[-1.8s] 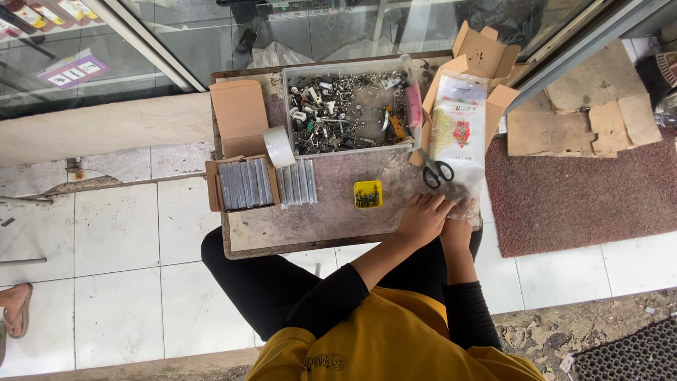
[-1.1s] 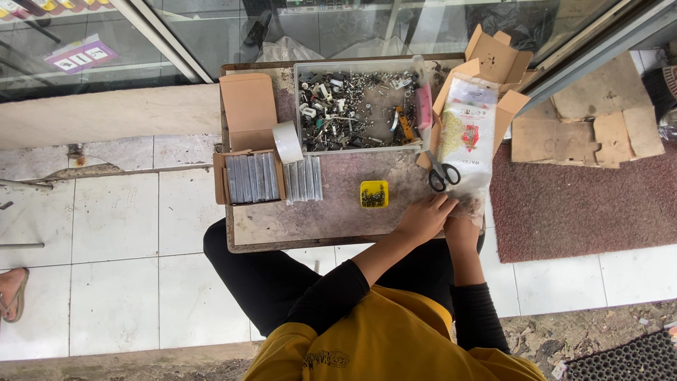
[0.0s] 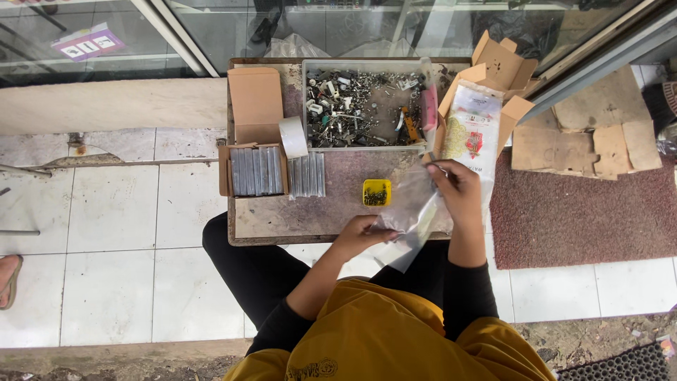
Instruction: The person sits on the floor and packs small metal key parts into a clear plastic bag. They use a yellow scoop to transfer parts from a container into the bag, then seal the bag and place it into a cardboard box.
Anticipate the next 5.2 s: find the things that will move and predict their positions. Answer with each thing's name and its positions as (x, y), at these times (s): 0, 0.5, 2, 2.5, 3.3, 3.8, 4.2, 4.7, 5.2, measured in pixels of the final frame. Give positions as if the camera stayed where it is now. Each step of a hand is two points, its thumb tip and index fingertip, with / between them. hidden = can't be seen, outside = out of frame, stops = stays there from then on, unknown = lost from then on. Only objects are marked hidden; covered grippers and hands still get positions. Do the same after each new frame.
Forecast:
small yellow plastic cup: (377, 192) (377, 192) (383, 190) (382, 230) (375, 226) (377, 223) (378, 219) (379, 212) (379, 210)
clear plastic bag: (410, 212) (329, 196) (345, 186) (347, 185) (349, 186) stops
left hand: (394, 238)/(395, 231) (331, 217)/(329, 226) (354, 220)/(358, 212) (355, 213)/(360, 204) (358, 217)/(366, 198) (353, 223)/(367, 199) (357, 218)/(366, 197) (354, 210)/(362, 190) (352, 206)/(361, 196)
right hand: (429, 169)/(428, 167) (379, 191)/(381, 167) (376, 209)/(382, 177) (381, 249)/(391, 203) (374, 240)/(387, 200) (374, 238)/(384, 204) (372, 232)/(383, 199) (375, 224)/(389, 186) (376, 224)/(393, 185)

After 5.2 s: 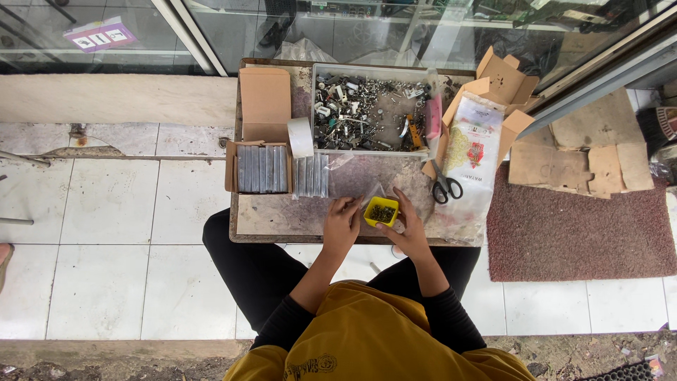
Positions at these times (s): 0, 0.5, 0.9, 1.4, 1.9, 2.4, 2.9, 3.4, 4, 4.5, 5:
small yellow plastic cup: (381, 212) (393, 216) (390, 218) (398, 219) (404, 213) (395, 214) (396, 212) (397, 209) (404, 195) (401, 190) (400, 187)
clear plastic bag: (358, 187) (363, 188) (362, 189) (363, 189) (365, 188) (366, 191) (367, 191) (369, 189) (377, 186) stops
left hand: (355, 207)/(364, 197) (364, 215)/(375, 208) (359, 207)/(364, 202) (360, 210)/(367, 204) (373, 212)/(369, 209) (363, 215)/(367, 212) (361, 215)/(365, 218) (367, 203)/(374, 196) (375, 181)/(382, 174) (376, 173)/(381, 167) (370, 171)/(378, 166)
right hand: (378, 225)/(396, 188) (389, 228)/(404, 195) (386, 230)/(396, 194) (391, 237)/(402, 202) (393, 230)/(406, 198) (389, 227)/(406, 188) (387, 224)/(399, 188) (388, 216)/(402, 174) (390, 180)/(394, 143) (386, 166)/(388, 138) (389, 160)/(390, 144)

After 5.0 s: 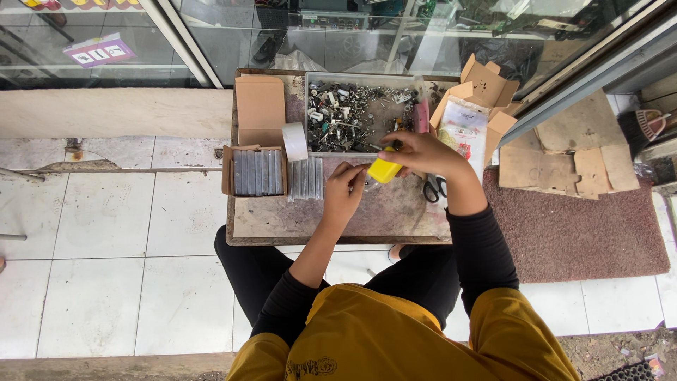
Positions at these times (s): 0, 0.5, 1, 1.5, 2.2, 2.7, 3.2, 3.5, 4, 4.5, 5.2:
small yellow plastic cup: (385, 166) (414, 166) (402, 177) (406, 169) stops
clear plastic bag: (366, 180) (361, 175) (362, 177) (354, 181) (355, 192) (353, 190) (354, 197) (348, 170) (351, 189) (359, 187) (359, 195)
left hand: (361, 170)/(369, 165) (346, 169)/(355, 163) (350, 172)/(359, 167) (361, 193)/(348, 148) (340, 190)/(329, 165) (333, 201)/(322, 173) (351, 215)/(351, 206) (343, 205)/(343, 201) (341, 213)/(342, 215) (329, 206)/(331, 205) (358, 233)/(356, 220)
right hand: (379, 156)/(380, 143) (406, 183)/(423, 153) (392, 193)/(413, 163) (363, 178)/(365, 176) (366, 181)/(365, 181) (364, 179)/(364, 179) (363, 182)/(365, 184) (357, 210)/(357, 185) (364, 216)/(367, 215) (370, 217)/(371, 216) (380, 192)/(380, 190)

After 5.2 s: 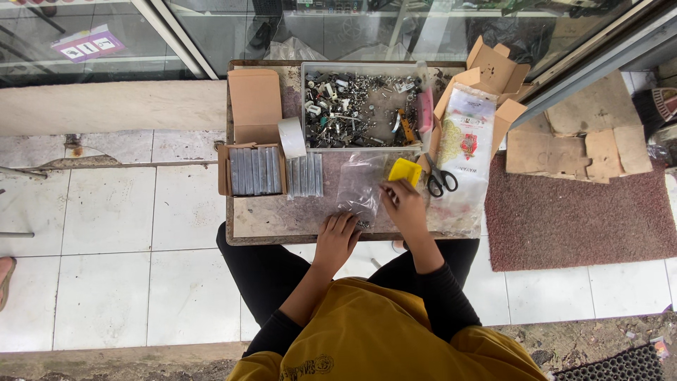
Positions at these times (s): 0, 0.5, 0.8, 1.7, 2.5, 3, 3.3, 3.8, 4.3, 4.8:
clear plastic bag: (360, 192) (352, 195) (352, 195) (355, 192) (352, 201) stops
left hand: (360, 230)/(358, 217) (360, 235)/(358, 220) (360, 236)/(359, 220) (359, 233)/(357, 219) (344, 228)/(342, 224) (336, 223)/(332, 226) (335, 223)/(331, 228) (344, 226)/(343, 222) stops
right hand: (381, 189)/(381, 187) (358, 169)/(362, 163) (355, 168)/(354, 154) (358, 175)/(356, 165) (364, 227)/(367, 225) (369, 218)/(376, 222) (353, 230)/(352, 224) (353, 226)/(353, 220) (354, 229)/(355, 220) (364, 228)/(367, 219)

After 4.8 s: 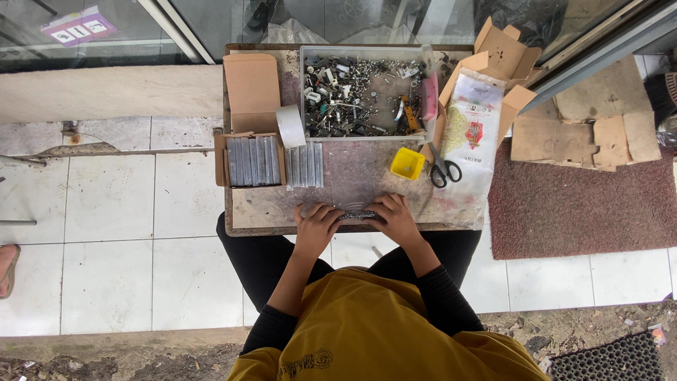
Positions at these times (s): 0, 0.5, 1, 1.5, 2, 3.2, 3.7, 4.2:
clear plastic bag: (352, 193) (352, 194) (354, 194) (355, 194) (343, 186) (351, 173) (353, 183) (353, 184)
left hand: (344, 218)/(342, 211) (344, 222)/(338, 214) (352, 227)/(348, 222) (350, 229)/(348, 220) (334, 220)/(334, 211) (349, 209)/(350, 204) (338, 205)/(334, 207) (338, 206)/(328, 203)
right hand: (364, 219)/(367, 210) (360, 224)/(362, 211) (354, 178)/(355, 156) (356, 184)/(356, 173) (354, 162)/(354, 160) (361, 207)/(361, 203) (366, 202)/(377, 208) (374, 198)/(379, 190)

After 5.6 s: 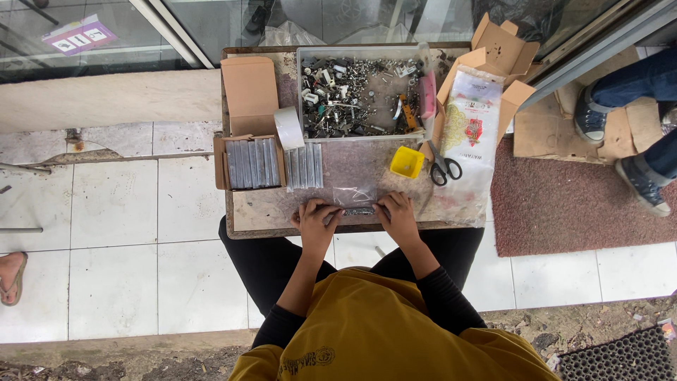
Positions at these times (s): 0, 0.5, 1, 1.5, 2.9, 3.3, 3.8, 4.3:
right hand: (374, 205)/(378, 207) (355, 216)/(351, 212) (356, 212)/(353, 206) (372, 208)/(378, 205) (367, 212)/(366, 205) (359, 216)/(358, 211) (365, 204)/(364, 201) (358, 213)/(358, 206)

